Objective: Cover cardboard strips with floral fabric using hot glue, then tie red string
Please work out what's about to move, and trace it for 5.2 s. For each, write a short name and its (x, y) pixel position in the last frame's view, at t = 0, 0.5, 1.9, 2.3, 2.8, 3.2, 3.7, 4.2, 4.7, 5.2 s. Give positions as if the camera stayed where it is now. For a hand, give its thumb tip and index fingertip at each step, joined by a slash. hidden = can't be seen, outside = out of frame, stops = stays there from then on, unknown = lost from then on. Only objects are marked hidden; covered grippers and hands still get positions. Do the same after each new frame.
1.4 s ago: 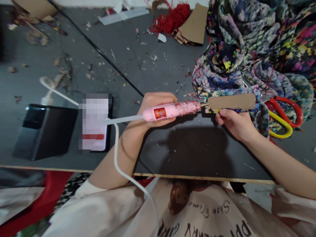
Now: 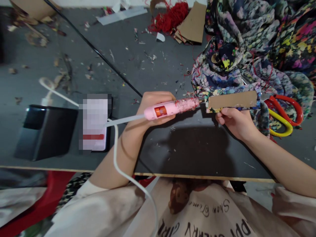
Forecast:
pink hot glue gun: (170, 108) (162, 75) (159, 83) stops
cardboard strip with floral fabric: (232, 100) (231, 100) (225, 106) (226, 104) (223, 106) (225, 108) stops
left hand: (181, 116)/(172, 113) (165, 86)/(154, 81) (199, 114)/(196, 122) (197, 111)/(199, 121) (208, 119)/(203, 126) (209, 118)/(200, 126) (210, 118)/(196, 125) (211, 117)/(197, 126) (203, 119)/(196, 126) (203, 120)/(198, 127)
right hand: (219, 111)/(227, 116) (217, 111)/(222, 114) (211, 115)/(214, 128) (214, 113)/(218, 127) (215, 116)/(215, 117) (213, 117)/(214, 129) (213, 117)/(214, 131) (212, 117)/(213, 130) (210, 119)/(214, 130) (211, 120)/(213, 130)

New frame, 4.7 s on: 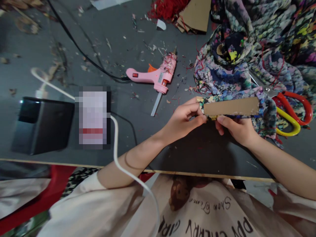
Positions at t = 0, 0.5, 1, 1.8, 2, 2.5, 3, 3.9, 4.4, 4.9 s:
left hand: (207, 116)/(198, 123) (206, 117)/(200, 124) (209, 115)/(203, 124) (211, 115)/(201, 122) (207, 116)/(200, 123) (210, 118)/(206, 121) (211, 118)/(206, 121) (209, 117)/(206, 124) (211, 116)/(203, 123) (210, 116)/(202, 123)
right hand: (214, 116)/(217, 128) (214, 117)/(216, 128) (215, 115)/(218, 127) (215, 114)/(217, 127) (214, 116)/(217, 129) (218, 117)/(218, 119) (216, 118)/(218, 127) (217, 119)/(219, 129) (218, 119)/(221, 129) (214, 121)/(220, 132)

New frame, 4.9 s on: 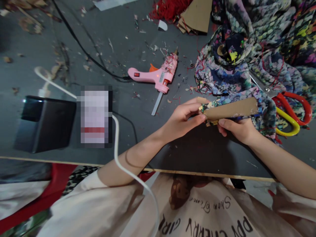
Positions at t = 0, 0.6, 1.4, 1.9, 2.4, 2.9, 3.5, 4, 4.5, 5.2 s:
cardboard strip with floral fabric: (230, 109) (229, 107) (229, 111) (229, 107) (228, 107) (230, 104) (230, 102) (230, 102) (230, 103) (235, 99)
left hand: (211, 115)/(203, 123) (206, 114)/(201, 122) (210, 114)/(197, 122) (203, 113)/(199, 120) (210, 114)/(197, 118) (211, 114)/(199, 122) (212, 113)/(201, 120) (212, 114)/(204, 120) (214, 116)/(204, 120) (187, 93)/(193, 89)
right hand: (214, 120)/(220, 132) (217, 119)/(220, 129) (214, 122)/(221, 132) (214, 119)/(218, 129) (215, 118)/(218, 129) (216, 114)/(219, 127) (216, 114)/(221, 126) (216, 113)/(221, 125) (217, 113)/(222, 123) (221, 109)/(224, 117)

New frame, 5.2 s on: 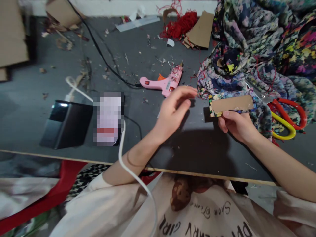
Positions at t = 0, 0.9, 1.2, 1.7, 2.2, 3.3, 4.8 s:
pink hot glue gun: (168, 83) (173, 114) (175, 118) (175, 118) (177, 118) (175, 117) (174, 116)
left hand: (189, 98)/(195, 95) (183, 116)/(181, 113) (184, 116)/(178, 116) (184, 115)/(178, 115) (183, 113)/(179, 114) (184, 117)/(177, 114) (181, 112)/(178, 114)
right hand: (220, 113)/(222, 120) (224, 104)/(225, 106) (222, 104)/(224, 104) (221, 104)/(223, 106) (218, 106)/(220, 111) stops

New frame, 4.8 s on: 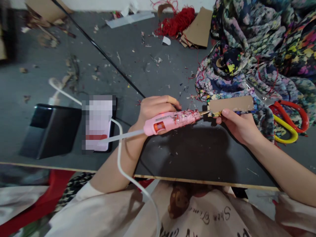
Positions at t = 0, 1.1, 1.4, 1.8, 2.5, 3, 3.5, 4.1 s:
right hand: (221, 109)/(220, 112) (221, 109)/(221, 112) (220, 110)/(220, 117) (221, 109)/(221, 111) (218, 112)/(220, 120) (222, 108)/(222, 111) (220, 110)/(219, 114) (220, 110)/(220, 114)

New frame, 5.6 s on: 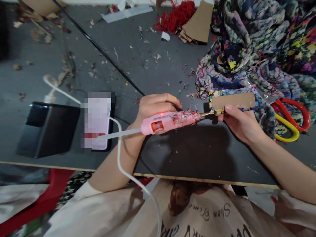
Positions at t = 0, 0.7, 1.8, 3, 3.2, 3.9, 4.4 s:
right hand: (223, 105)/(223, 106) (222, 106)/(223, 108) (222, 106)/(222, 108) (222, 106)/(223, 108) (222, 107)/(223, 109) (220, 109)/(218, 117) (222, 106)/(222, 110)

